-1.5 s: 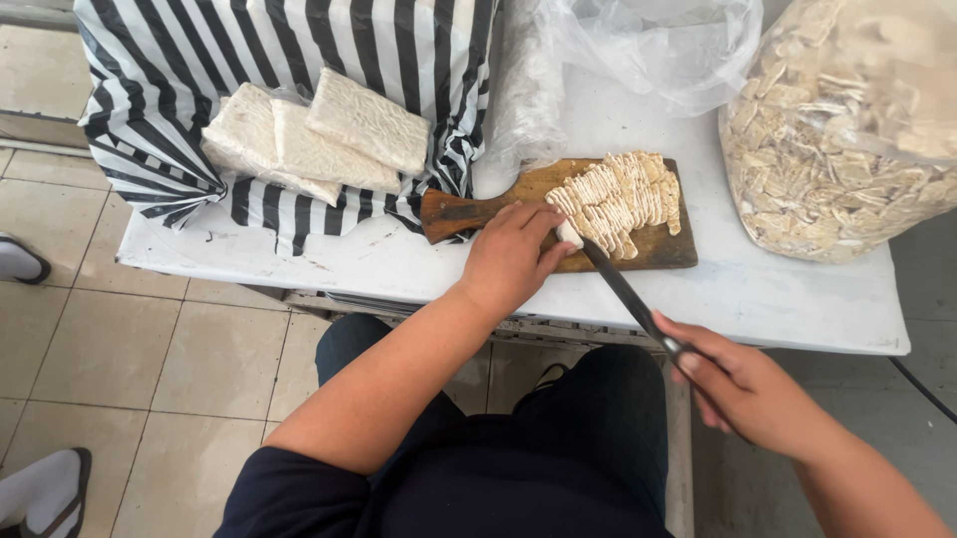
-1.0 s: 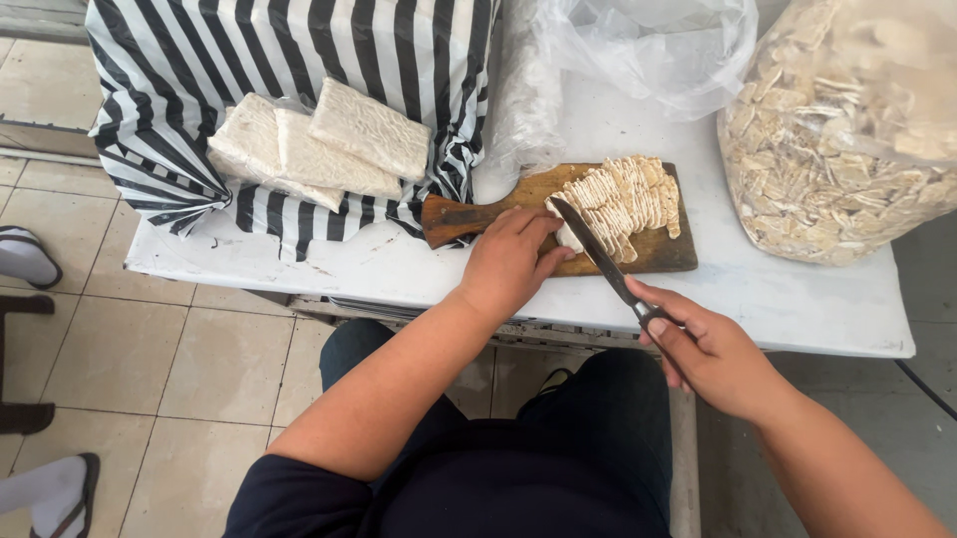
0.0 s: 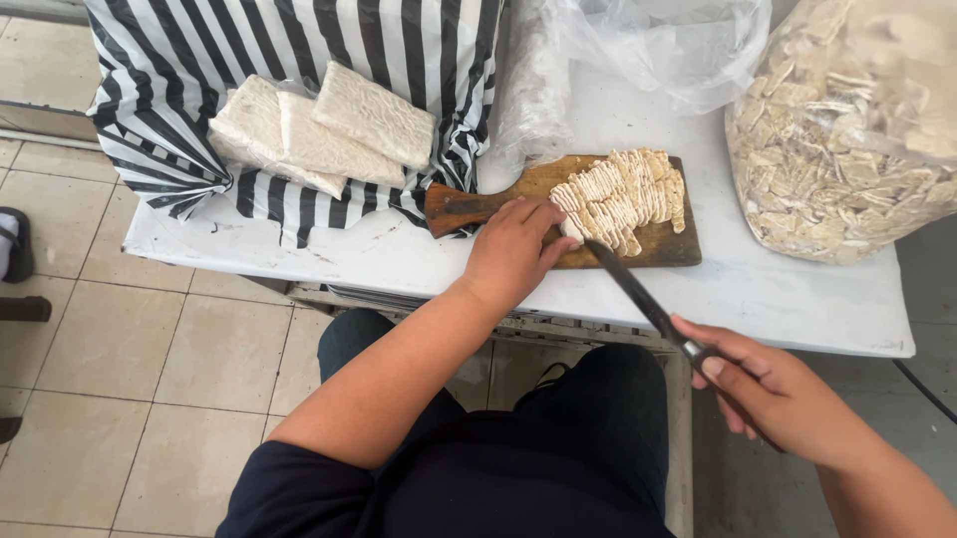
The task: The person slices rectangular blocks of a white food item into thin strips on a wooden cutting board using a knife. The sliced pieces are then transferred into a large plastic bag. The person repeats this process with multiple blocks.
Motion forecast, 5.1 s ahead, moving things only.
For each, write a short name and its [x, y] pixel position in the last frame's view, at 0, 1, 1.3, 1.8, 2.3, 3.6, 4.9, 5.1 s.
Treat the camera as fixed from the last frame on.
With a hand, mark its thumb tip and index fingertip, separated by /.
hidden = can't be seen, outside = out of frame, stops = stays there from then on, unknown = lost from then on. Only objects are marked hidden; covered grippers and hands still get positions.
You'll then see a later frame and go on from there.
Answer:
knife with wooden handle: [676, 336] [636, 309] [676, 337] [629, 298] [657, 328] [683, 331] [618, 291] [608, 281]
left hand: [575, 244]/[559, 216] [574, 242]/[559, 221] [574, 243]/[557, 225] [567, 241]/[562, 230] [569, 241]/[559, 231] [562, 238]/[557, 223] [562, 239]/[560, 235] [562, 238]/[560, 236]
right hand: [700, 363]/[673, 317] [655, 335]/[634, 297] [704, 364]/[675, 321] [652, 329]/[629, 284] [679, 356]/[653, 312] [714, 358]/[684, 312] [641, 318]/[618, 275] [631, 308]/[608, 266]

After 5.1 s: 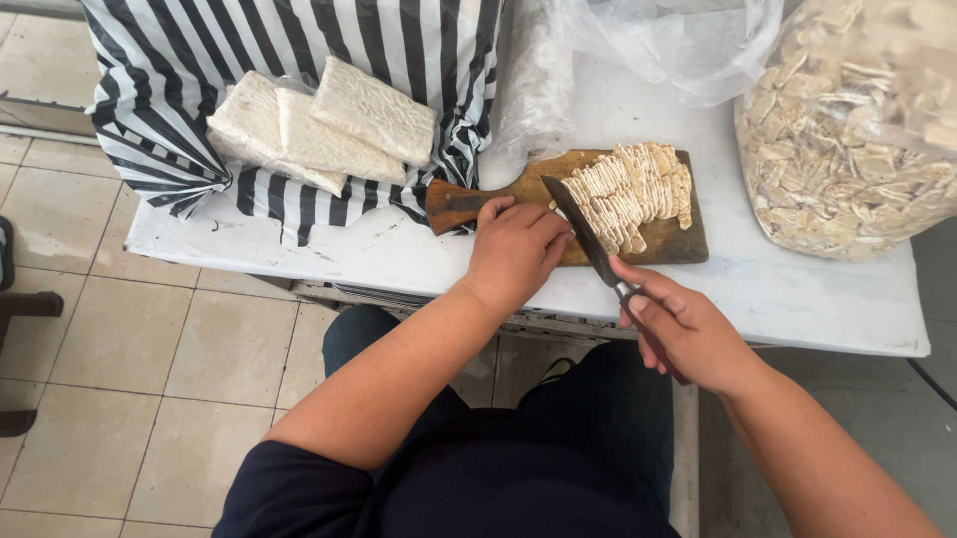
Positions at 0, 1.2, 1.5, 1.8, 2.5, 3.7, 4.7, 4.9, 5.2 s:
knife with wooden handle: [612, 278] [627, 303] [610, 281] [662, 340] [732, 259] [755, 265] [765, 314] [782, 333] [842, 369]
wooden cutting board: [592, 209] [592, 209] [592, 209] [592, 209] [594, 212] [618, 230] outside outside outside
pile of thin tempeh slices: [628, 193] [628, 193] [628, 193] [628, 193] [628, 193] [654, 214] outside outside outside
left hand: [565, 236]/[563, 233] [561, 237]/[560, 237] [560, 237]/[561, 235] [564, 236]/[561, 234] [541, 244]/[533, 197] [534, 261]/[514, 214] outside outside outside
right hand: [636, 305]/[612, 263] [652, 335]/[630, 290] [633, 309]/[610, 269] [685, 366]/[660, 321] [746, 294]/[742, 248] [766, 297]/[766, 252] [786, 347]/[776, 299] [804, 374]/[795, 322] [864, 422]/[855, 360]

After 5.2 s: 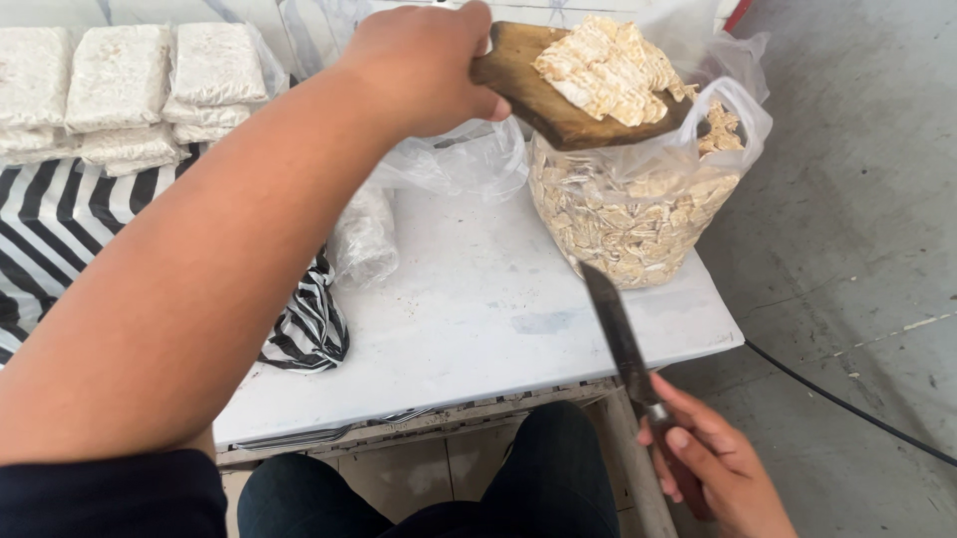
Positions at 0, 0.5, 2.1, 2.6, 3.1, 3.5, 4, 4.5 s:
knife with wooden handle: [643, 393] [694, 374] [678, 105] [697, 92] [704, 130] [706, 91] [494, 285] [507, 281]
wooden cutting board: [580, 87] [630, 93] hidden hidden [471, 99] [458, 298] [458, 311] [480, 324]
pile of thin tempeh slices: [610, 70] [652, 77] hidden [651, 94] stops
left hand: [498, 115]/[471, 51] [542, 102]/[521, 41] unknown
right hand: [670, 436]/[652, 382] [733, 421]/[715, 362] [697, 106]/[680, 76] [721, 98]/[704, 71] [712, 132]/[708, 103] [697, 115]/[704, 49] [524, 305]/[511, 285] [521, 286]/[497, 266]

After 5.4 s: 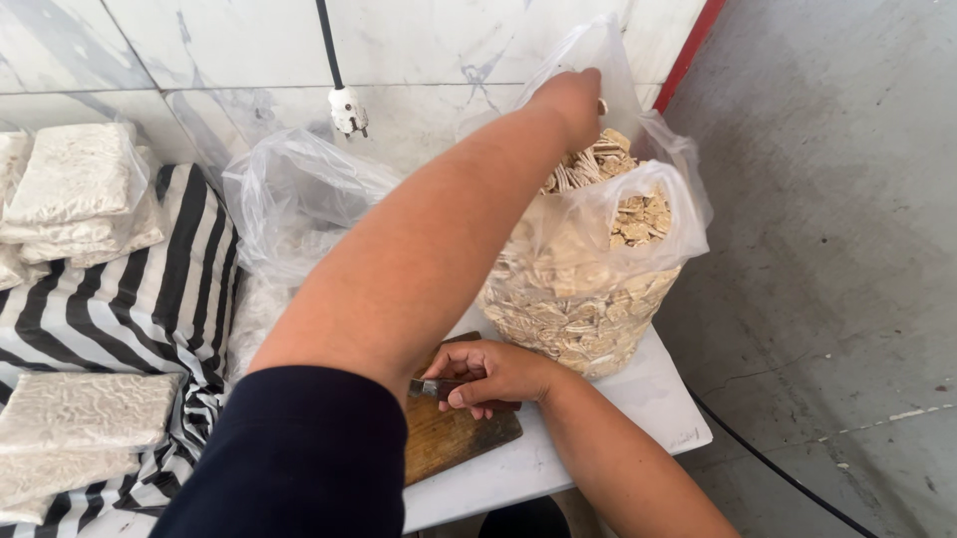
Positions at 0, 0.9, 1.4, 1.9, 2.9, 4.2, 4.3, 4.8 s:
pile of thin tempeh slices: [589, 164] [605, 173] [597, 179] [588, 168] [594, 164] [601, 184] [576, 174] [576, 174]
left hand: [599, 127]/[595, 96] [602, 204]/[606, 169] [598, 157]/[590, 142] [547, 151]/[556, 139] [566, 169]/[554, 159] [611, 158]/[618, 153] [617, 150]/[601, 141] [518, 165]/[516, 132]

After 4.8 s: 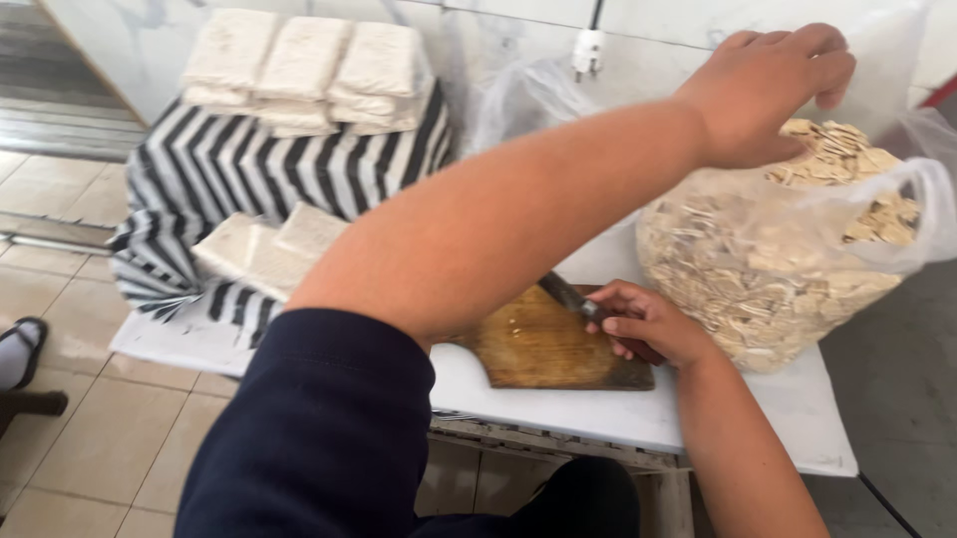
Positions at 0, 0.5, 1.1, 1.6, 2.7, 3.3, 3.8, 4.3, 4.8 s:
knife with wooden handle: [589, 309] [584, 325] [604, 313] [600, 315] [585, 365] [560, 373] [560, 368] [561, 369] [555, 359]
white tempeh block: [314, 235] [314, 235] [359, 232] [352, 234] [546, 326] [547, 320] stops
left hand: [796, 135]/[814, 100] [371, 198]/[370, 183] [337, 254]/[286, 216] [322, 250]/[300, 220] [523, 352]/[524, 312] [532, 359]/[524, 309] [533, 358]/[525, 305] [531, 358]/[521, 300] [532, 363]/[524, 307]
right hand: [606, 324]/[592, 303] [611, 348]/[599, 324] [601, 359]/[613, 329] [593, 360]/[607, 330] [589, 414]/[597, 366] [571, 418]/[568, 366] [571, 412]/[565, 361] [567, 412]/[565, 363] [564, 406]/[561, 356]

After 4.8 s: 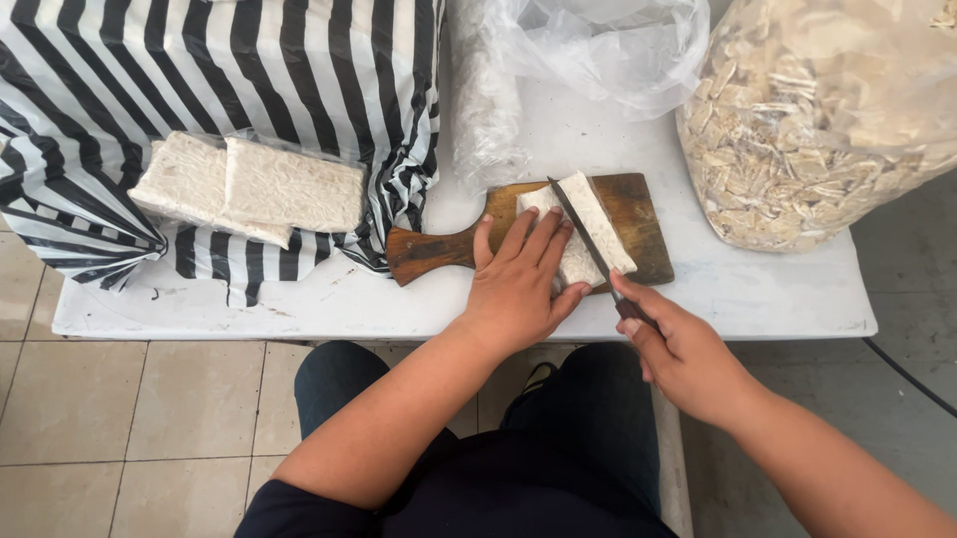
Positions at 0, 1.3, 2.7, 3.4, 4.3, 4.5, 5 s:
knife with wooden handle: [607, 279] [608, 284] [696, 408] [604, 188] [661, 156] [679, 157] [686, 169]
white tempeh block: [577, 229] [573, 237] [568, 235] [572, 233] [586, 224] [588, 222] [541, 210]
left hand: [584, 288]/[563, 225] [580, 289]/[558, 228] [576, 287]/[553, 223] [579, 292]/[547, 229] [593, 196]/[566, 170] [579, 194]/[571, 173] [523, 178]/[536, 169]
right hand: [627, 329]/[612, 275] [627, 319]/[610, 270] [733, 457]/[708, 397] [595, 239]/[610, 214] [606, 217]/[628, 191] [616, 210]/[642, 190] [623, 219]/[648, 196]

